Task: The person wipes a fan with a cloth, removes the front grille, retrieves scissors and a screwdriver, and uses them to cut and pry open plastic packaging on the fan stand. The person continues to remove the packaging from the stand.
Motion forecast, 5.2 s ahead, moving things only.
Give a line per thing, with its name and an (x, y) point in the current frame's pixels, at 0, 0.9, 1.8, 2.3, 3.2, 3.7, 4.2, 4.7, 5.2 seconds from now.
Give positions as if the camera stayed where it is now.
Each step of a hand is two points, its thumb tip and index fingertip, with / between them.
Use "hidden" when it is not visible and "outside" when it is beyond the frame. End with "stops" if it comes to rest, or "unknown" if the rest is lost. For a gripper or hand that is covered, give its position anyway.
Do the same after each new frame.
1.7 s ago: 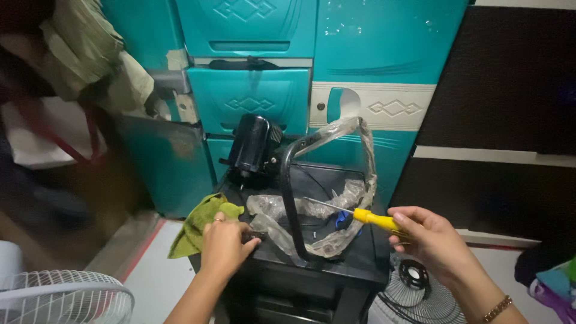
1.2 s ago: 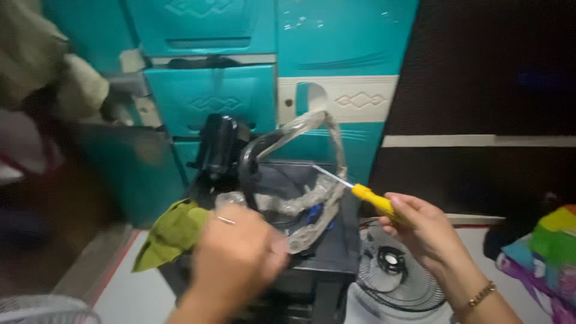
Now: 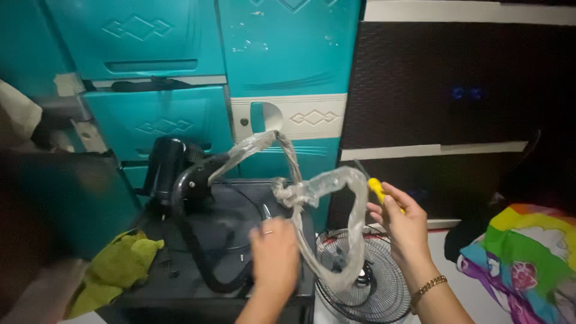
yellow-handled screwdriver: (376, 187) (357, 188) (348, 235) (341, 239) stops
black fan stand with motor: (191, 182) (168, 188) (174, 184) (175, 188) stops
clear plastic wrapping: (301, 191) (295, 208) (294, 217) stops
left hand: (288, 243)/(288, 229) (355, 284)/(333, 217) (295, 241)/(284, 225) (276, 228)/(274, 221) (287, 236)/(286, 227) (287, 235)/(286, 226) stops
right hand: (386, 197)/(382, 186) (369, 200)/(361, 193) (360, 245)/(363, 234) (353, 248)/(356, 237) (352, 249)/(354, 239) (354, 249)/(355, 239) stops

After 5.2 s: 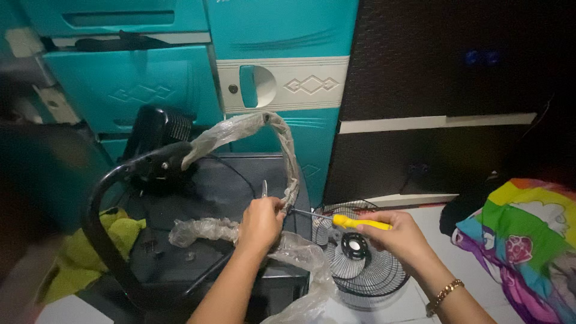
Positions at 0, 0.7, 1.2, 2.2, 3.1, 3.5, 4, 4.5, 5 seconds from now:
clear plastic wrapping: (291, 195) (290, 194) (292, 192) (296, 193) (294, 193) (294, 191) (295, 192) (299, 178) (298, 184)
left hand: (283, 214)/(282, 201) (282, 214)/(282, 203) (282, 214)/(284, 201) (282, 214)/(285, 201) (281, 213)/(284, 201) (281, 213)/(284, 200) (283, 214)/(285, 200) (289, 203)/(294, 194) (286, 210)/(287, 209)
right hand: (360, 228)/(359, 218) (354, 225)/(357, 245) (372, 207)/(368, 204) (369, 209)/(368, 194) (367, 218)/(370, 201) (377, 213)/(372, 212) (385, 203)/(381, 211) (373, 219)/(383, 200) (368, 214)/(375, 205)

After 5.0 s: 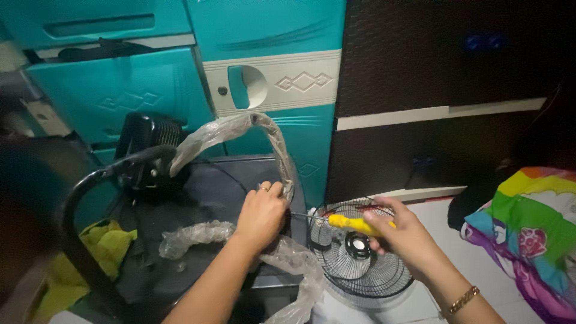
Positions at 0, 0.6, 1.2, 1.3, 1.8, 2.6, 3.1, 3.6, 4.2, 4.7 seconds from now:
yellow-handled screwdriver: (339, 221) (326, 208) (327, 186) (342, 180) (359, 177) (363, 177) (354, 167) (357, 160) (327, 159) (323, 158)
black fan stand with motor: (147, 167) (141, 174) (141, 174) (141, 174) (135, 167) (147, 174) (148, 177) stops
clear plastic wrapping: (288, 187) (281, 203) (281, 203) (281, 203) (288, 185) (298, 198) (299, 203) (302, 211) (300, 204) (299, 202)
left hand: (279, 213)/(280, 212) (261, 200)/(257, 189) (195, 214)/(183, 215) (232, 202)/(213, 205) (304, 201)/(300, 204) (299, 205)/(278, 193) (301, 185)/(300, 181) (284, 177)/(269, 162) (261, 141)/(255, 121) (259, 136)/(255, 123)
right hand: (364, 215)/(372, 204) (354, 213)/(358, 186) (354, 192)/(358, 170) (369, 188)/(372, 172) (383, 183)/(385, 173) (387, 186)/(386, 178) (378, 182)/(373, 172) (381, 178)/(376, 164) (354, 176)/(351, 163) (349, 174)/(347, 161)

